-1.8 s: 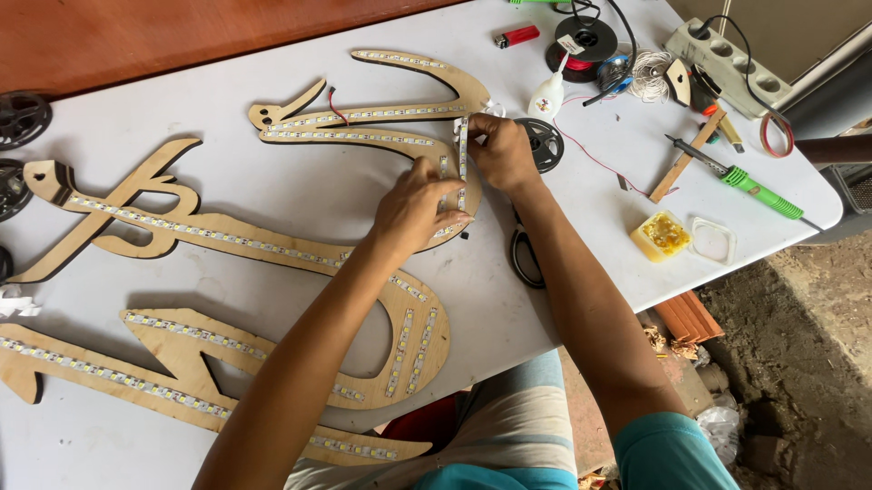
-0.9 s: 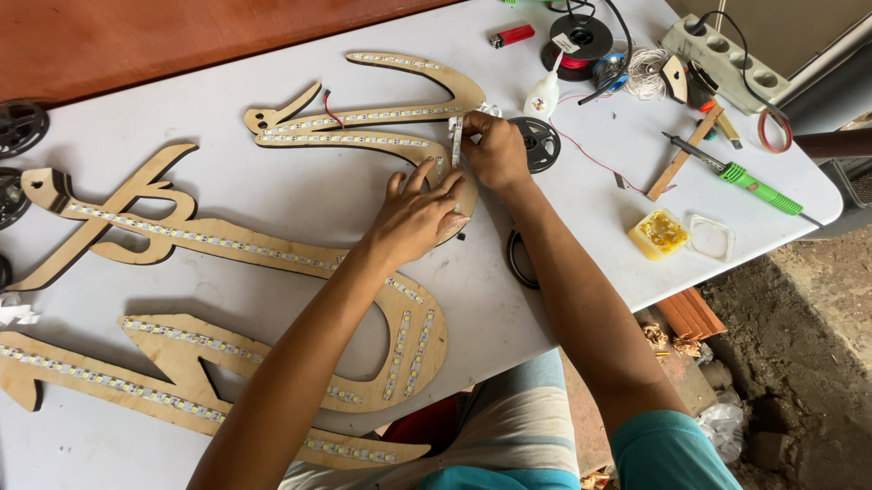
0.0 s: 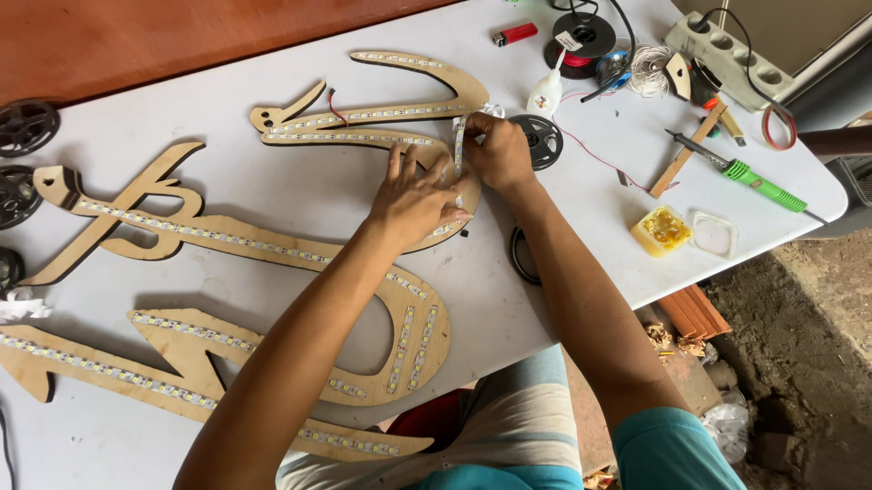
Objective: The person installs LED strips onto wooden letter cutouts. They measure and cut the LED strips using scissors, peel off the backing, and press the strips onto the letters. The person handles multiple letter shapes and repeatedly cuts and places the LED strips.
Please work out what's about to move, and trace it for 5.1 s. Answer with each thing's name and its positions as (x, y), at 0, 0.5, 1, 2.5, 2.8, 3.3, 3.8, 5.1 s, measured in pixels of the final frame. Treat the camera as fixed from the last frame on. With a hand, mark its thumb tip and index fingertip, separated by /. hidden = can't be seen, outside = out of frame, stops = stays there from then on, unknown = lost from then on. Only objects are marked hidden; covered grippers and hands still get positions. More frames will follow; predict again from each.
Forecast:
black-handled scissors: (520, 248) (520, 248) (520, 248) (533, 182) (527, 174) (529, 171) (531, 168) (581, 218)
white LED strip: (459, 144) (461, 142) (463, 135) (463, 133) (461, 132) (461, 134) (462, 134) (470, 128)
left hand: (474, 211)/(472, 176) (474, 214)/(459, 172) (462, 163)/(452, 134) (467, 145)/(463, 143) (465, 144)/(462, 142) (466, 145)/(463, 143) (465, 146)/(463, 143) (461, 140)/(457, 141)
right hand: (468, 139)/(463, 138) (471, 131)/(463, 132) (476, 131)/(468, 134) (531, 204)/(533, 176) (530, 201)/(526, 168) (541, 200)/(529, 165) (540, 196)/(528, 162) (551, 218)/(560, 199)

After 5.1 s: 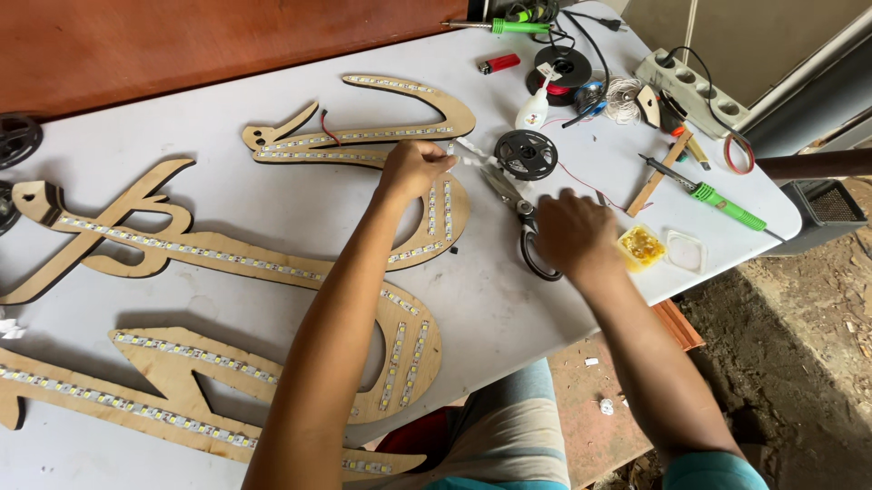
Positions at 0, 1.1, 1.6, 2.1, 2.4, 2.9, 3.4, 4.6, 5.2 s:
white LED strip: (463, 150) (468, 155) (469, 156) (458, 183) (459, 180) (471, 165) (466, 174) (493, 154) (498, 154)
left hand: (455, 160)/(451, 161) (461, 163)/(455, 165) (455, 156)/(453, 159) (453, 186)/(454, 179) (447, 183)/(454, 177) (443, 173)/(447, 162) (455, 178)/(448, 163) (448, 248)/(435, 202) (406, 285)/(418, 243)
right hand: (540, 235)/(548, 217) (497, 222)/(490, 190) (475, 219)/(463, 195) (473, 200)/(462, 182) (467, 184)/(460, 183) (504, 149)/(505, 153) (457, 185)/(458, 168) (485, 163)/(494, 161) (491, 163)/(500, 161)

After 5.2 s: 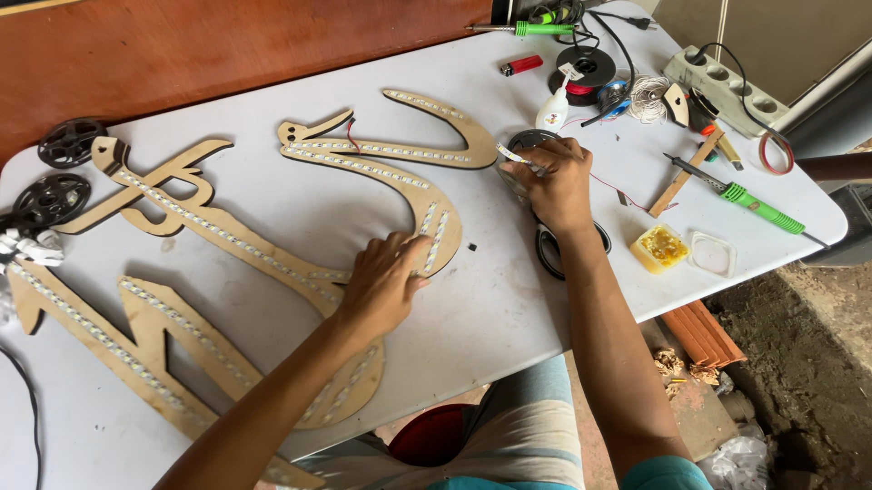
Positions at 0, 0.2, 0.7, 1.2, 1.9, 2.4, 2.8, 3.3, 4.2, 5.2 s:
wooden calligraphy letter cutout: (270, 263) (253, 270) (245, 266) (238, 263) (218, 290) (204, 294) stops
white LED strip: (511, 154) (508, 155) (496, 163) (490, 158) (473, 167) (459, 212) (456, 216) (457, 210) (460, 194) (461, 182)
left hand: (419, 281)/(431, 241) (393, 292)/(408, 258) (470, 249)/(472, 247) (533, 201)/(543, 177) (450, 227)/(436, 203) (419, 223)/(439, 206) (423, 236)/(453, 223) (426, 242)/(460, 226) stops
right hand: (504, 163)/(513, 161) (501, 165)/(511, 160) (492, 173)/(495, 167) (502, 213)/(488, 164) (484, 158)/(483, 165) (446, 197)/(461, 203) (452, 205)/(456, 207) (455, 204)/(454, 202) (470, 185)/(465, 184) (483, 135)/(474, 133)

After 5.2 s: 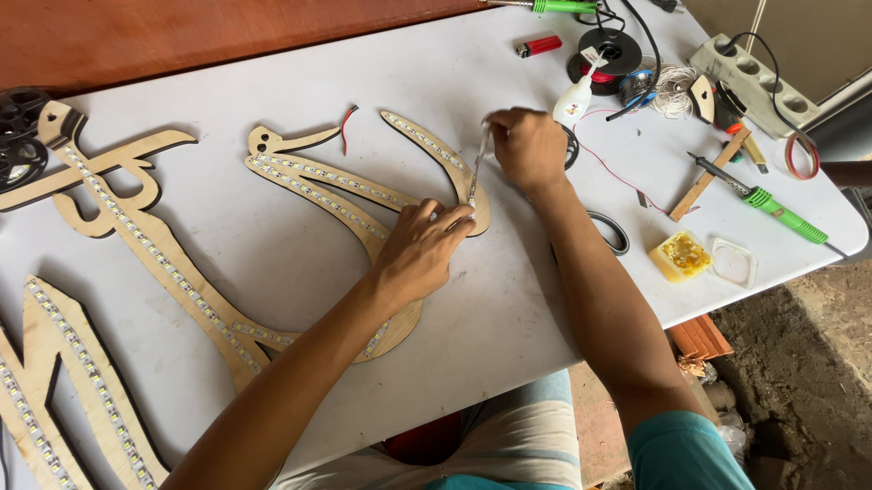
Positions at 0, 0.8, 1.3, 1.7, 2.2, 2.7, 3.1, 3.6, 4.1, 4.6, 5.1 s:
left hand: (437, 250)/(471, 229) (454, 252)/(472, 233) (453, 242)/(470, 228) (454, 242)/(467, 228) (454, 241)/(465, 232) (459, 241)/(469, 227) (459, 238)/(472, 229) (462, 229)/(470, 226) (463, 230)/(471, 229) (452, 235)/(474, 237) (439, 246)/(472, 237)
right hand: (500, 125)/(490, 122) (471, 160)/(478, 164) (475, 159)/(477, 165) (476, 160)/(477, 164) (476, 157)/(477, 163) (475, 150)/(472, 153) (474, 152)/(470, 154) (473, 157)/(471, 159) (470, 159)/(468, 162) (471, 160)/(470, 164) (478, 161)/(481, 163)

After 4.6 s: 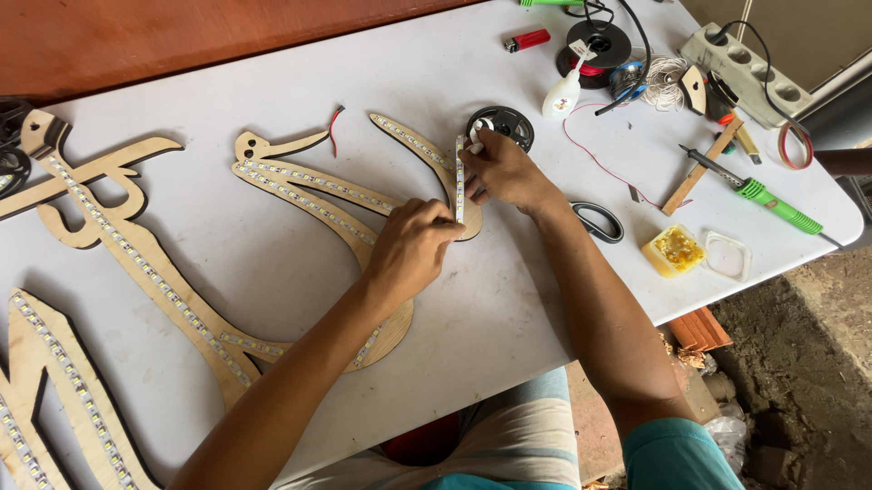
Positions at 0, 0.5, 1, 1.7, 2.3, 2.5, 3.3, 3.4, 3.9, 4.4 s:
black-handled scissors: (590, 219) (590, 219) (590, 219) (590, 219) (590, 219) (590, 219) (590, 219) (590, 219) (590, 219) (533, 205)
white LED strip: (461, 180) (462, 177) (458, 173) (457, 173) (459, 173) (458, 173) (456, 174) (456, 174) (460, 165) (458, 159)
left hand: (442, 235)/(465, 236) (429, 246)/(462, 236) (435, 244)/(457, 239) (444, 245)/(457, 239) (441, 242)/(457, 239) (441, 241)/(456, 239) (457, 243)/(459, 234) (456, 222)/(461, 215) (461, 158)/(458, 158) (457, 156)/(455, 156)
right hand: (460, 158)/(460, 162) (469, 158)/(472, 160) (464, 162)/(465, 157) (465, 165)/(465, 158) (465, 163)/(464, 159) (466, 161)/(463, 157) (462, 165)/(462, 160) (463, 165)/(462, 158) (465, 160)/(463, 156) (563, 241)/(586, 221)

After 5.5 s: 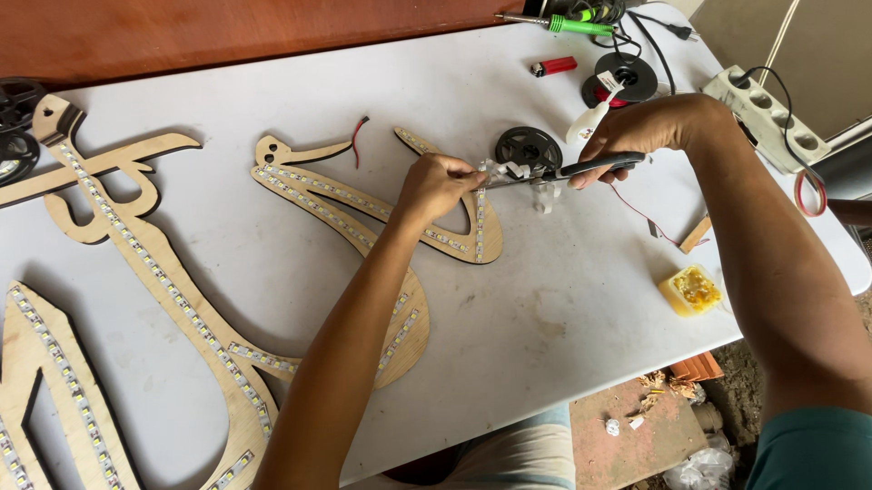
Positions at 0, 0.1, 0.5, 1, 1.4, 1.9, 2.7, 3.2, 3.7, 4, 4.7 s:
black-handled scissors: (565, 171) (564, 171) (564, 174) (566, 174) (561, 170) (558, 163) (557, 155) (557, 154) (586, 145) (623, 196) (609, 250)
white LED strip: (482, 185) (482, 184) (482, 185) (482, 183) (482, 182) (481, 184) (479, 187) (480, 185) (487, 173) (490, 170) (489, 167)
right hand: (571, 187)/(602, 188) (569, 187)/(603, 189) (571, 190)/(603, 192) (573, 193)/(593, 191) (575, 186)/(595, 181) (576, 176)/(586, 171) (569, 166)/(582, 169) (566, 165)/(592, 162) (611, 161)/(606, 148) (610, 220)/(669, 241) (528, 189)/(519, 157)

